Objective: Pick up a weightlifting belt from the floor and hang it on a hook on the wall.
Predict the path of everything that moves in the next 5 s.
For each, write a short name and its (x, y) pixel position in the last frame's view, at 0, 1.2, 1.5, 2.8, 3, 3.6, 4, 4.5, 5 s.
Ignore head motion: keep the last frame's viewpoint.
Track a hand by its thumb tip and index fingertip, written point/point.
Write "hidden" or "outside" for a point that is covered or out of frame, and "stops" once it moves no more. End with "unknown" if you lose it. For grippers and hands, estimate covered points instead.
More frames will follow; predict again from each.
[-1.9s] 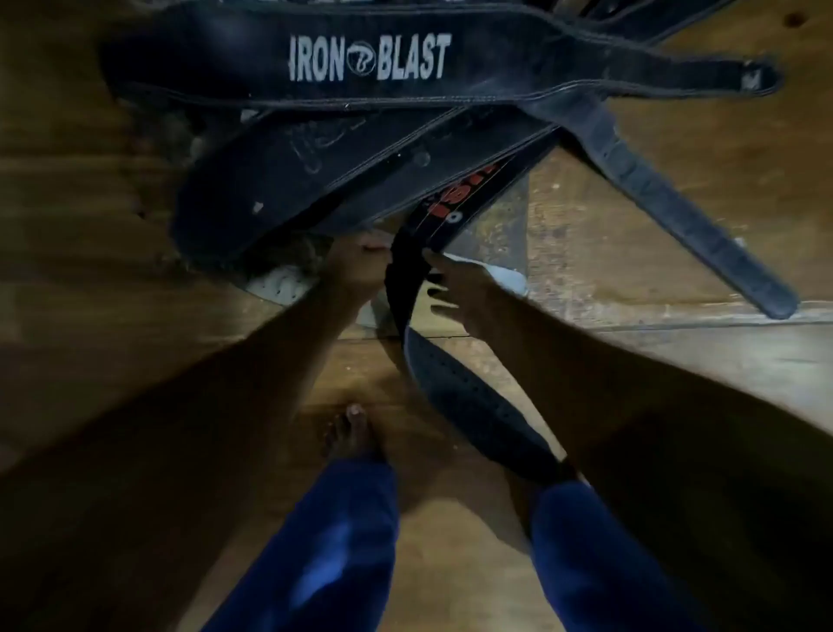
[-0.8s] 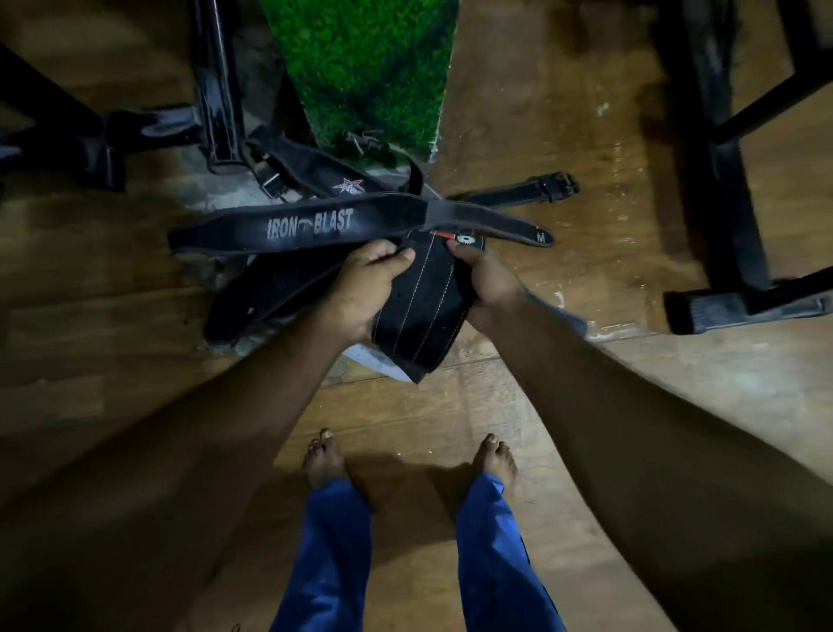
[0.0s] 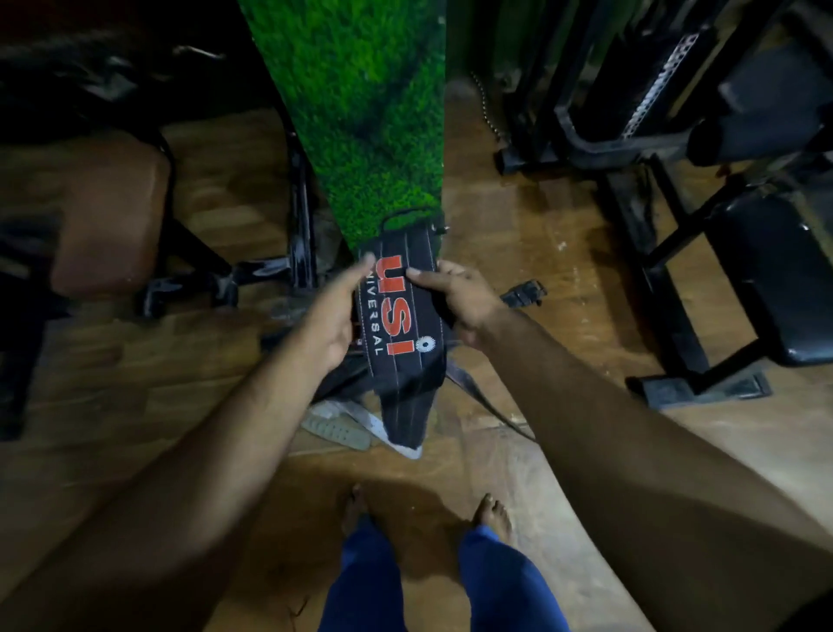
black USI weightlifting belt: (404, 319) (176, 129) (106, 72) outside outside outside outside outside outside
left hand: (384, 263)/(394, 279) outside outside unknown
right hand: (402, 282)/(404, 282) outside outside unknown

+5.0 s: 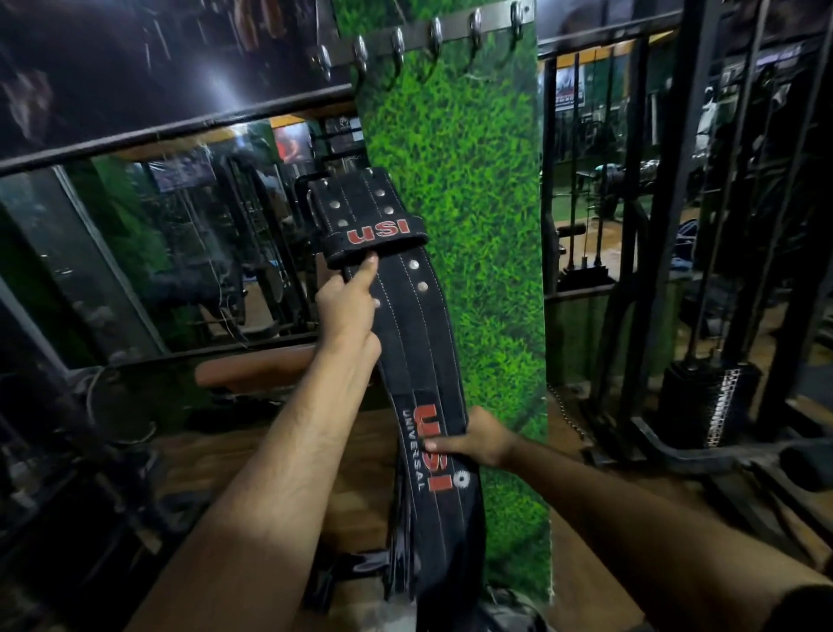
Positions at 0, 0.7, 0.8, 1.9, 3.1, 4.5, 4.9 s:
black USI weightlifting belt: (432, 430) (447, 414) (446, 413) (433, 504) (523, 322) (518, 319) (504, 345)
left hand: (377, 252)/(374, 260) (365, 253)/(366, 270) (363, 251)/(365, 272) (371, 319)/(382, 309) (492, 92)/(483, 96) (518, 216)/(522, 212) (513, 309)/(518, 311)
right hand: (422, 451)/(432, 440) (445, 448)/(465, 454) (441, 452)/(460, 451) (413, 327)/(413, 320) (545, 86)/(541, 90) (536, 207)/(538, 199) (529, 310)/(530, 319)

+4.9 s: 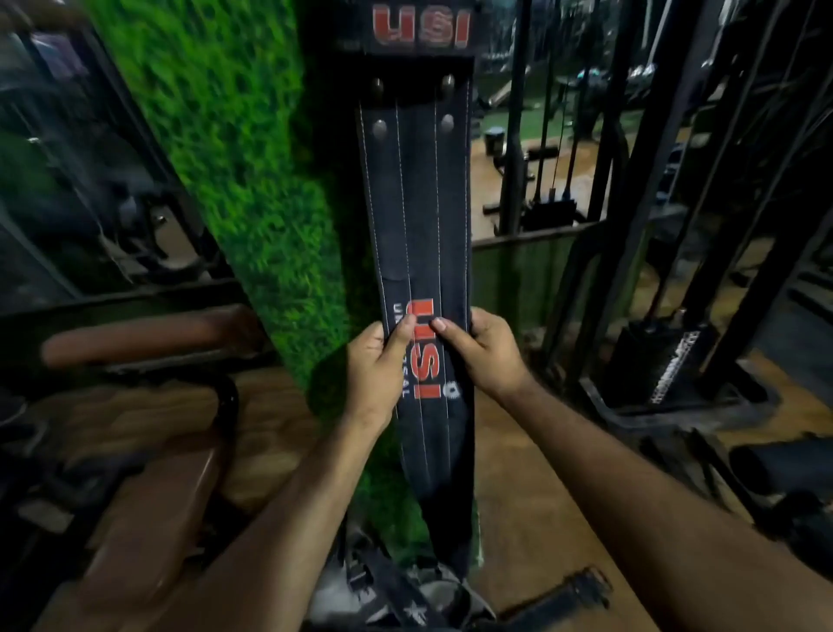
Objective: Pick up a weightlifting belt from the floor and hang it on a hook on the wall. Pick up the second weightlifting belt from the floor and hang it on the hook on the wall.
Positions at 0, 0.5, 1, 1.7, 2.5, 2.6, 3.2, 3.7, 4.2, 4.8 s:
black USI weightlifting belt: (426, 332) (432, 336) (439, 389) (446, 303) stops
plain black leather belt with white stitching: hidden hidden hidden hidden hidden hidden (367, 617) (362, 607) (367, 600) (335, 598)
left hand: (410, 322)/(418, 323) (426, 424)/(430, 429) (430, 495)/(424, 510) outside outside outside (355, 607)/(361, 602) (344, 604)/(350, 600) (360, 587)/(357, 594) (325, 568)/(322, 579)
right hand: (436, 323)/(439, 333) (445, 425)/(448, 431) (448, 500)/(464, 495) outside outside outside unknown

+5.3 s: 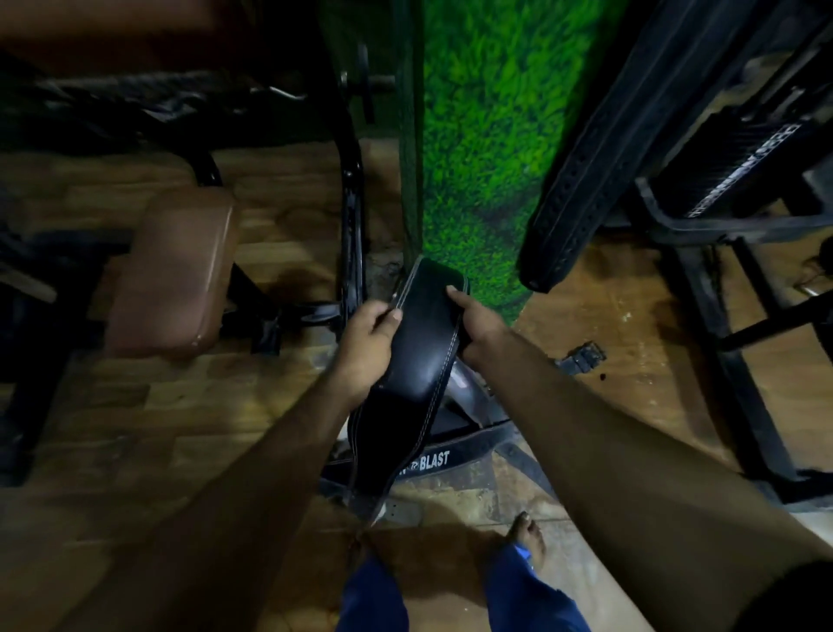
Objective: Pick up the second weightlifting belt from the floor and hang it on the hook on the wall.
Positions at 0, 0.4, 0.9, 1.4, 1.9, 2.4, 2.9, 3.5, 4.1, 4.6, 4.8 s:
plain black leather belt with white stitching: (416, 358) (466, 373) (597, 372) (616, 379) (773, 309) outside outside outside outside outside outside
left hand: (399, 314)/(403, 323) (426, 288)/(434, 277) (543, 220)/(552, 185) outside/(703, 2) outside unknown
right hand: (436, 293)/(430, 307) (467, 267)/(461, 289) (618, 150)/(635, 213) outside outside unknown

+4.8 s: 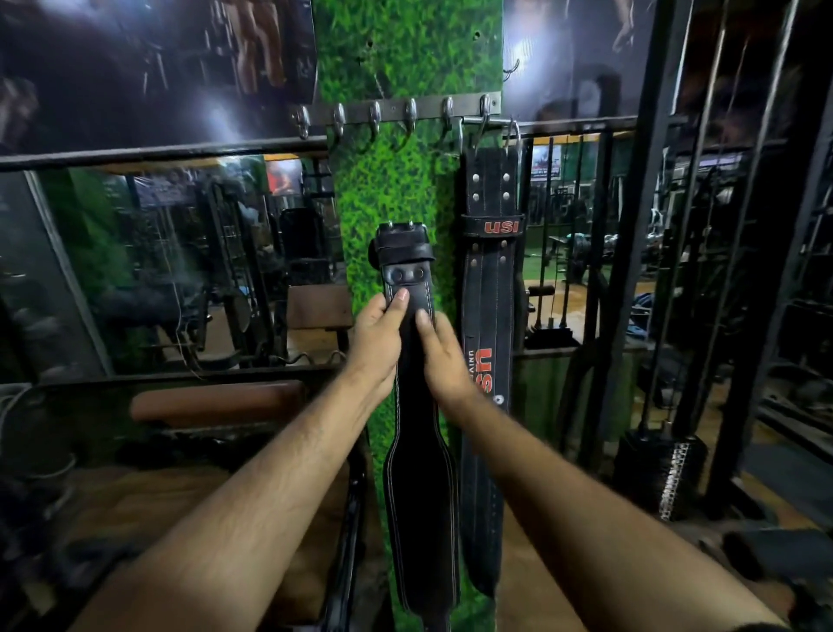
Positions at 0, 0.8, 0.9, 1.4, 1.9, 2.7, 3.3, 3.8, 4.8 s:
plain black leather belt with white stitching: (420, 489) (417, 447) (420, 450) (375, 418) (336, 499) (397, 496) (447, 440) (434, 381) (449, 379)
left hand: (406, 296)/(419, 299) (374, 245)/(381, 256) (378, 250)/(382, 259) (342, 218)/(342, 232) (328, 300)/(342, 303) (349, 292)/(350, 301) (419, 236)/(426, 248) (433, 135)/(436, 153) (443, 196)/(445, 201)
right hand: (413, 313)/(401, 324) (366, 370)/(380, 363) (380, 394)/(401, 388) (401, 423)/(394, 411) (350, 273)/(344, 285) (362, 312)/(375, 309) (431, 250)/(446, 228) (443, 147)/(456, 136) (447, 217)/(460, 232)

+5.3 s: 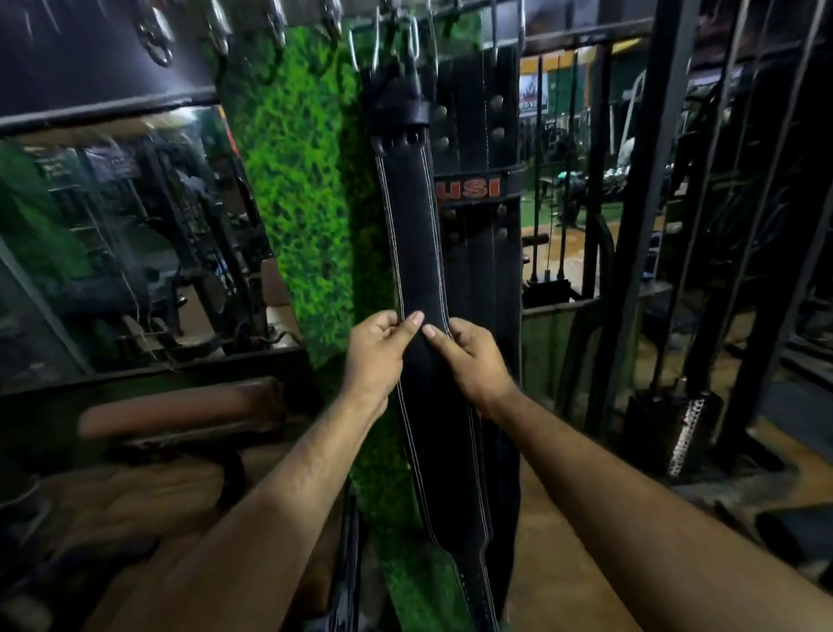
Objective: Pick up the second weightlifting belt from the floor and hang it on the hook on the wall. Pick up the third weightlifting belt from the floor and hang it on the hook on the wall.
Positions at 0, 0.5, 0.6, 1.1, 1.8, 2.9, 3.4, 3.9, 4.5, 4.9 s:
plain black leather belt with white stitching: (440, 417) (425, 395) (428, 386) (432, 392) (454, 444) (513, 573) stops
left hand: (425, 312)/(410, 344) (426, 407)/(417, 420) (429, 431)/(407, 454) (439, 504)/(420, 532) (438, 620)/(434, 628) outside outside outside outside outside
right hand: (424, 329)/(433, 351) (436, 418)/(432, 410) (439, 435)/(435, 434) (442, 513)/(443, 520) (447, 631)/(465, 625) outside outside outside outside outside

